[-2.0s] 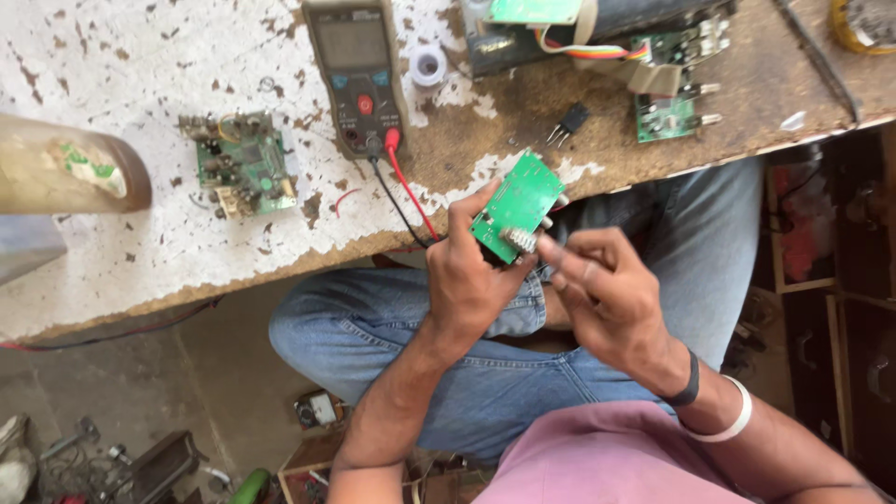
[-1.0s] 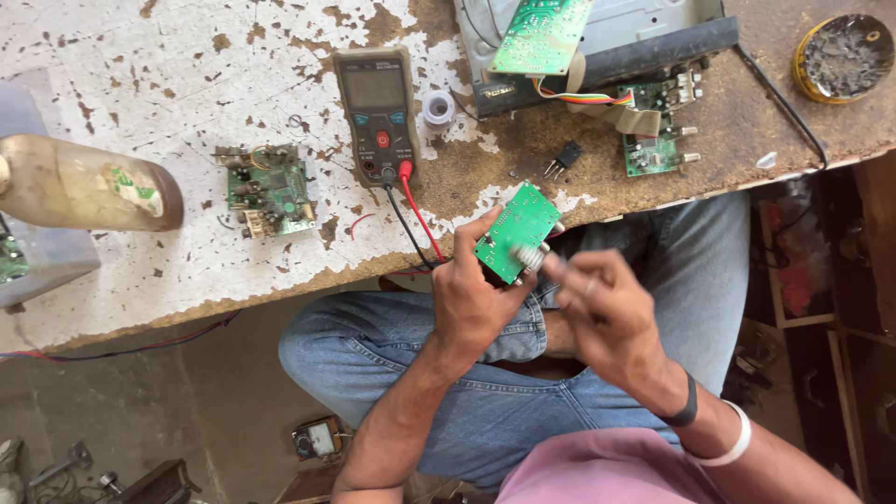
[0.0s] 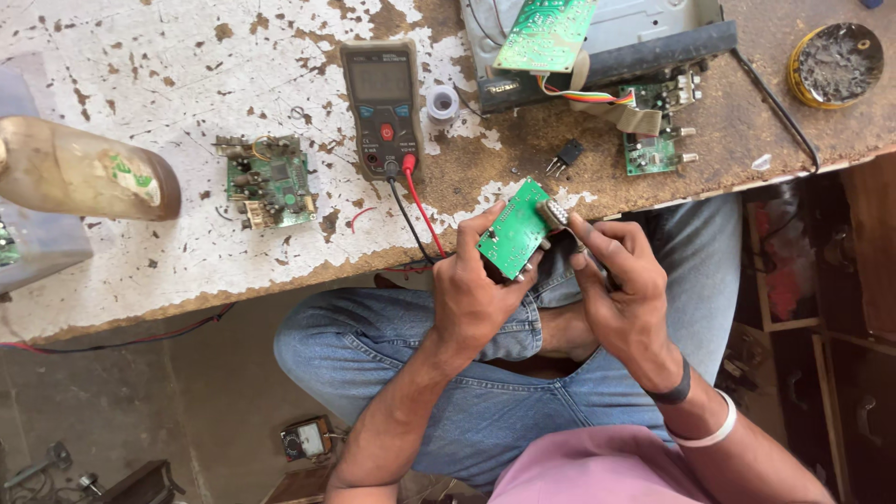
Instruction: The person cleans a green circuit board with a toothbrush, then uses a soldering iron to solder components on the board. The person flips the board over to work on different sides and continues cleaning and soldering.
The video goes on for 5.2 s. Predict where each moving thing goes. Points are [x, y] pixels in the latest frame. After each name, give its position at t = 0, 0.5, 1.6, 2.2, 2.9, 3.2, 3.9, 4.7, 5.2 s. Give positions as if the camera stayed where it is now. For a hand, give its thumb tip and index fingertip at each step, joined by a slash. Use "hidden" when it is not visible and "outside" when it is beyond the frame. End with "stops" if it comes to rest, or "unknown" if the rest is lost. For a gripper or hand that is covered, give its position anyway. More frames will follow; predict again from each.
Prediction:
toothbrush: [568, 228] [558, 244] [545, 241] [562, 227] [544, 246] [534, 258] [559, 235] [557, 221] [551, 236]
right hand: [572, 273]/[564, 235] [568, 280]/[559, 246] [558, 272]/[551, 237] [567, 264]/[563, 226] [558, 266]/[552, 225] [552, 272]/[546, 235] [564, 270]/[559, 230] [567, 260]/[559, 225] [562, 269]/[552, 226]

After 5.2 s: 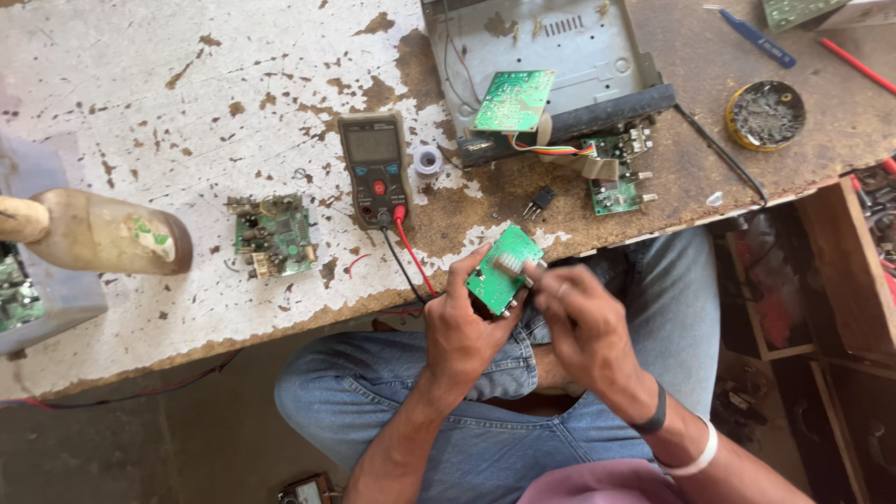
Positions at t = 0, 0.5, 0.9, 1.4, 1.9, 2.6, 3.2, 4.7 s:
small green circuit board: [504, 269] [504, 267] [497, 268] [492, 266] [495, 266] [482, 261] [501, 244] [490, 270]
toothbrush: [528, 273] [512, 293] [527, 270] [522, 247] [523, 235] [588, 288] [555, 284] [553, 268]
left hand: [528, 296]/[484, 244] [527, 295]/[481, 244] [520, 294]/[476, 248] [517, 291]/[473, 244] [514, 295]/[469, 244] [452, 274]/[470, 250] [505, 283]/[487, 256] [485, 304]/[458, 246]
right hand: [541, 303]/[528, 264] [537, 313]/[522, 276] [542, 301]/[526, 265] [538, 291]/[519, 257] [541, 269]/[525, 235] [605, 283]/[579, 245] [565, 298]/[551, 250] [572, 267]/[546, 265]

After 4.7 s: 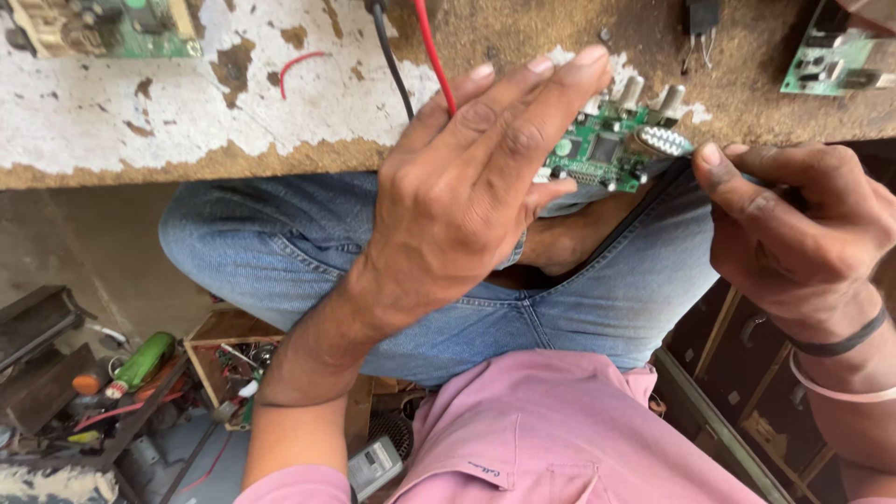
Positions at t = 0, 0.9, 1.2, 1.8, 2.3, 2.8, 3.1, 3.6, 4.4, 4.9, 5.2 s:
small green circuit board: [599, 144] [611, 141] [599, 140] [601, 139] [605, 139] [607, 139] [613, 137] [610, 138] [611, 136] [617, 136] [657, 120]
toothbrush: [689, 151] [660, 145] [627, 145] [614, 145] [653, 152] [672, 150] [695, 162] [639, 165] [640, 152] [754, 125] [869, 249]
left hand: [550, 192]/[567, 81] [573, 183]/[582, 80] [565, 182]/[576, 77] [572, 184]/[580, 61] [573, 188]/[584, 70] [574, 182]/[581, 66] [576, 180]/[585, 60] [573, 184]/[586, 65] [579, 184]/[587, 66] [588, 177]/[594, 58] [621, 172]/[618, 42]
right hand: [720, 155]/[688, 148] [742, 163]/[680, 161] [716, 171]/[650, 160] [699, 168]/[632, 156] [716, 181]/[672, 159] [732, 178]/[689, 160] [725, 184]/[691, 161] [719, 185]/[662, 171] [719, 169]/[661, 154] [744, 192]/[764, 145] [894, 252]/[868, 167]

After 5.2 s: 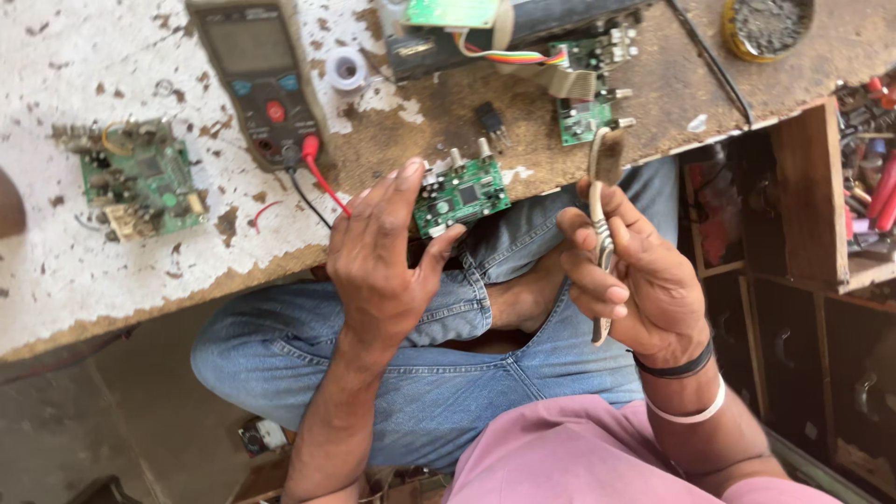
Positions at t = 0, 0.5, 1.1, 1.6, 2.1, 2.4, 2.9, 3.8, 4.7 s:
small green circuit board: [461, 196] [459, 194] [457, 198] [458, 193] [461, 196] [457, 192] [458, 190] [463, 206] [460, 216]
toothbrush: [601, 231] [555, 251] [463, 236] [511, 214] [498, 191] [520, 180] [728, 68] [719, 61] hidden
black three-legged transistor: [489, 119] [489, 119] [489, 119] [489, 119] [489, 119] [489, 119] [489, 119] [489, 114] [592, 148]
left hand: [466, 229]/[410, 167] [456, 225]/[433, 176] [441, 226]/[452, 178] [451, 217]/[453, 177] [462, 222]/[450, 182] [457, 221]/[442, 181] [456, 220]/[436, 173] [450, 228]/[442, 176] [467, 247]/[446, 176]
right hand: [630, 230]/[591, 188] [579, 252]/[554, 206] [484, 253]/[472, 234] [533, 221]/[521, 211] [543, 201]/[501, 187] [563, 203]/[547, 180] [717, 52]/[721, 28] [528, 142]/[498, 122] [572, 156]/[600, 141]

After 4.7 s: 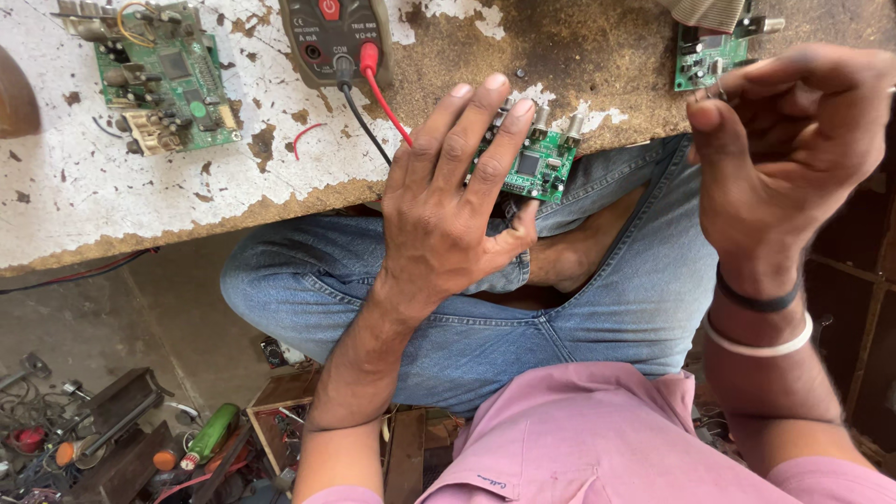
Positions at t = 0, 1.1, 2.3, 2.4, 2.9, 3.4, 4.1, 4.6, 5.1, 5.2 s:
small green circuit board: [532, 162] [509, 181] [494, 171] [497, 170] [493, 166] [492, 164] [497, 160] [499, 154] [501, 156] [501, 167]
black three-legged transistor: [717, 95] [630, 165] [518, 155] [526, 160] [522, 156] [513, 160] [509, 149] [515, 148] [516, 147] [517, 165]
left hand: [529, 200]/[527, 111] [513, 182]/[470, 160] [536, 196]/[470, 126] [537, 205]/[473, 127] [529, 193]/[471, 126] [527, 182]/[473, 130] [532, 178]/[481, 124] stops
right hand: [695, 103]/[737, 87] [640, 178]/[631, 137] [524, 172]/[533, 155] [521, 171]/[535, 155] [525, 174]/[540, 163] [509, 176]/[527, 160] [509, 169]/[528, 152] [517, 169]/[537, 161] [513, 166]/[534, 160] [510, 164]/[531, 158]

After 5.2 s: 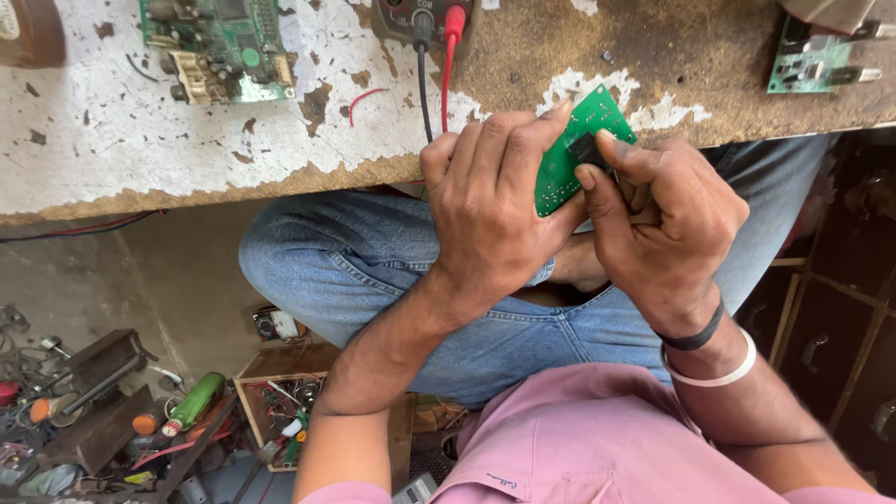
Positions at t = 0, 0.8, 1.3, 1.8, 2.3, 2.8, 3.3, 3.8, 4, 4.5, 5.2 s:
black three-legged transistor: [585, 148] [585, 127] [587, 128] [582, 125] [580, 130] [585, 130] [587, 123] [584, 126] [579, 124] [587, 136] [582, 127]
left hand: [595, 166]/[563, 100] [598, 161]/[567, 97] [598, 160]/[568, 99] [594, 159]/[565, 101] [593, 159]/[562, 102] [597, 155]/[564, 96] [600, 150]/[566, 94] [595, 155]/[565, 96] [598, 155]/[564, 96] [607, 166]/[569, 99] [610, 179]/[571, 100]
right hand: [581, 146]/[610, 143] [585, 147]/[614, 137] [588, 148]/[617, 138] [586, 149]/[614, 139] [581, 152]/[609, 145] [583, 153]/[611, 143] [586, 148]/[615, 138] [582, 146]/[611, 136] [580, 149]/[608, 133] [594, 148]/[616, 125] [584, 132]/[602, 114]

